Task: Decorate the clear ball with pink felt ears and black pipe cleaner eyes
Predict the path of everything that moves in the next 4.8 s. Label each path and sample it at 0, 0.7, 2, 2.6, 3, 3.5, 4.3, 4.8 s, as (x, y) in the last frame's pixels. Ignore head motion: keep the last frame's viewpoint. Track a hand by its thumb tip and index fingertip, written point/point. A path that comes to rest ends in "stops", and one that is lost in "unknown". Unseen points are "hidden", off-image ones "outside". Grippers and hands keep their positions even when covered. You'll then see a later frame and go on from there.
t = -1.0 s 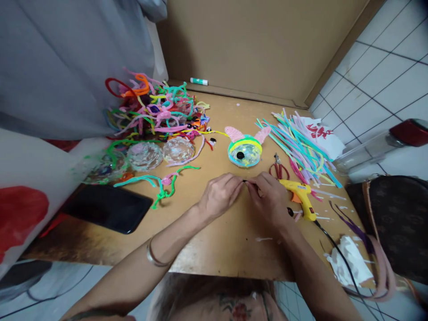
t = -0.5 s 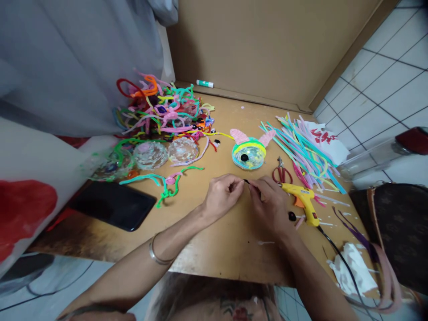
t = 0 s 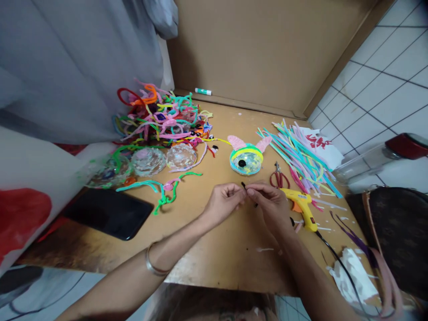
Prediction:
left hand: (248, 191)/(243, 201) (244, 193)/(246, 190) (239, 196)/(241, 203) (244, 193)/(241, 198) (244, 189)/(240, 195) (246, 192)/(242, 198) (241, 198)/(242, 201) (241, 192)/(240, 194)
right hand: (248, 192)/(247, 189) (254, 189)/(252, 192) (251, 194)/(242, 196) (249, 192)/(244, 195) (247, 192)/(243, 192) (250, 191)/(245, 194) (249, 193)/(245, 198) (247, 193)/(242, 195)

